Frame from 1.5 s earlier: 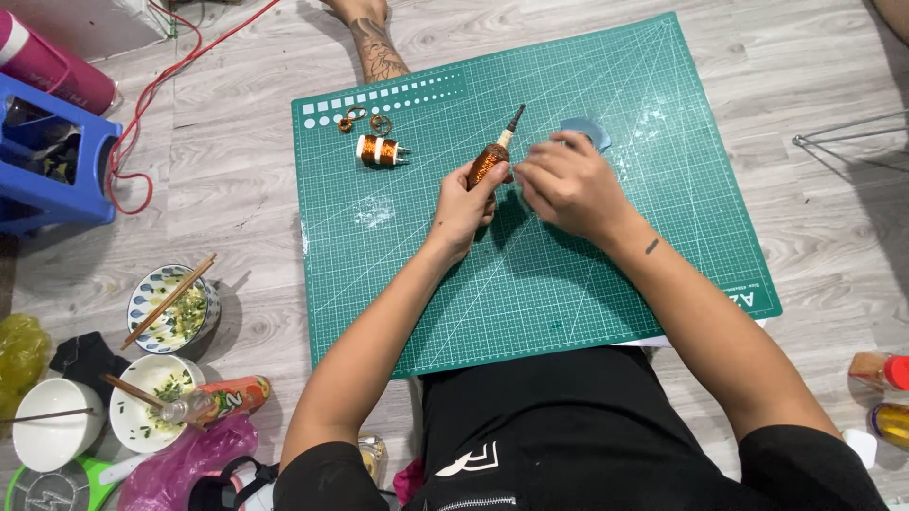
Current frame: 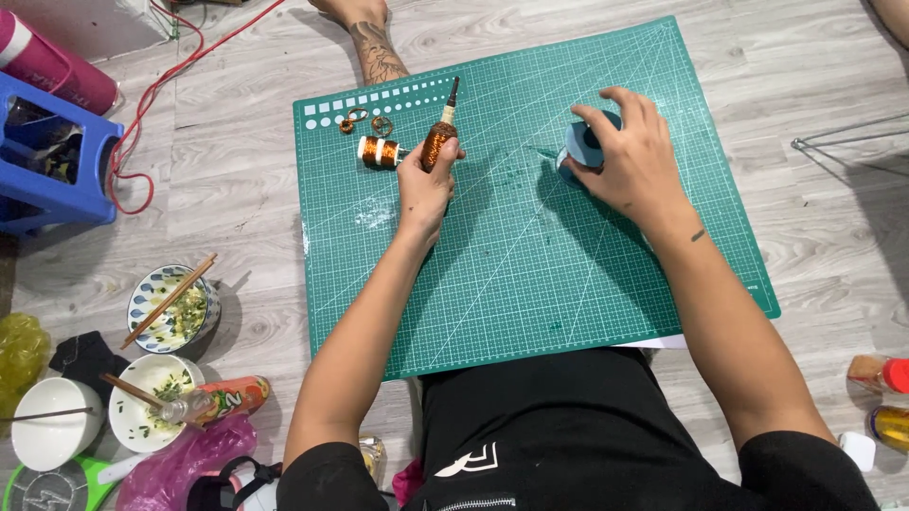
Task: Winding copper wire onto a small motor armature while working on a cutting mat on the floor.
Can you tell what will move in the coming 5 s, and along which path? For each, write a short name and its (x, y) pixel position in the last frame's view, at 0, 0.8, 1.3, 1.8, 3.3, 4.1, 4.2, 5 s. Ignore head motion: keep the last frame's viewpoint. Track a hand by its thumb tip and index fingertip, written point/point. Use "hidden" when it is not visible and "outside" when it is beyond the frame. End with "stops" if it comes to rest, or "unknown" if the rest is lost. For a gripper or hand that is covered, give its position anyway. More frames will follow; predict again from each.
copper-wound armature with long shaft: (439, 139) (405, 131) (379, 124) (358, 121) (293, 119) (474, 156) (483, 163) (496, 173)
blue spool of copper wire: (588, 146) (596, 126) (613, 121) (626, 118) (642, 125) (656, 127) stops
left hand: (456, 140)/(458, 148) (420, 129)/(424, 138) (385, 120)/(399, 135) (368, 115)/(380, 127) (300, 110)/(316, 120) (494, 154)/(487, 150) (505, 165)/(495, 152) (515, 185)/(508, 157)
right hand: (571, 157)/(576, 109) (575, 134)/(587, 111) (585, 134)/(615, 63) (600, 138)/(623, 59) (627, 146)/(646, 72) (520, 202)/(511, 169) (519, 203)/(515, 176) (519, 192)/(527, 187)

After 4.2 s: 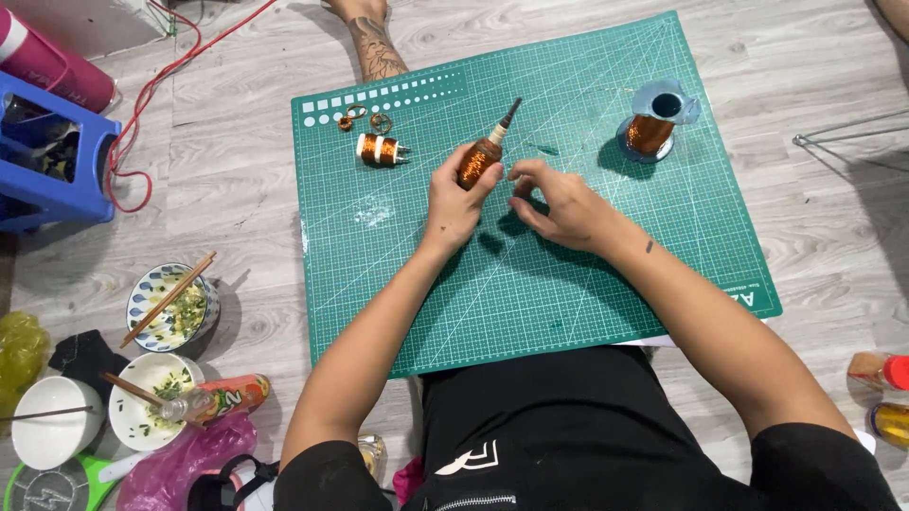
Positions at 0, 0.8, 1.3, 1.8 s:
copper-wound armature with long shaft: (480, 160) (493, 170) (522, 215) (534, 224)
left hand: (502, 162)/(493, 150) (513, 182)/(506, 155) (531, 236)/(511, 188) (535, 244)/(523, 203)
right hand: (517, 200)/(512, 174) (517, 189)/(524, 185) (539, 170)/(542, 168) (544, 167)/(547, 168)

